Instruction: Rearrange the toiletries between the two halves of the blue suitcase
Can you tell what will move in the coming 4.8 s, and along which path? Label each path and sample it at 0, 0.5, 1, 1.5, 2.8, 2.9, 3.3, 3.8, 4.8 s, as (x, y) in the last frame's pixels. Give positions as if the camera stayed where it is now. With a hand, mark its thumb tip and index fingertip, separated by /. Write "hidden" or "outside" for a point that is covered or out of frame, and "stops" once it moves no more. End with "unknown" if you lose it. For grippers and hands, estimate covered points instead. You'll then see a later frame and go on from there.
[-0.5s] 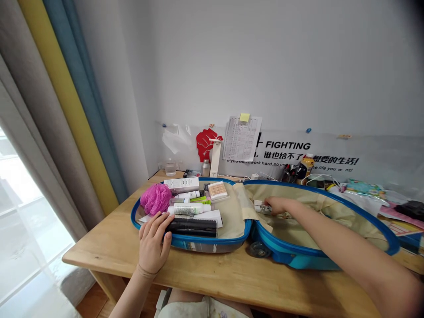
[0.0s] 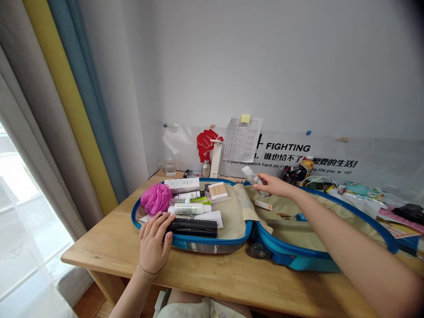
small clear bottle with white cap: (253, 178) (183, 197) (179, 204) stops
slim white box with orange end: (263, 205) (263, 205) (263, 205) (263, 205) (217, 210) stops
small blue bottle: (301, 217) (301, 217) (301, 217) (301, 217) (301, 217) (301, 217) (301, 217) (303, 216) (205, 188)
right hand: (253, 186)/(250, 181) (188, 202)/(188, 193) (192, 202)/(181, 197) (250, 178)/(250, 181) (224, 210)/(221, 211) (228, 199)/(224, 198) (295, 198)/(294, 200) (294, 218)/(295, 213) (200, 192)/(204, 188)

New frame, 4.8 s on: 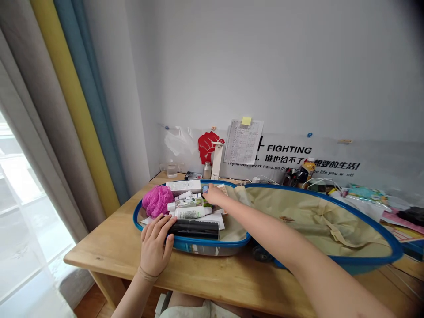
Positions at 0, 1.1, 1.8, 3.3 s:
small brown hair clip: (286, 219) hidden (226, 198) hidden
left hand: (170, 233)/(175, 217) (170, 233)/(176, 216) (170, 233)/(176, 217) (221, 244)/(224, 238)

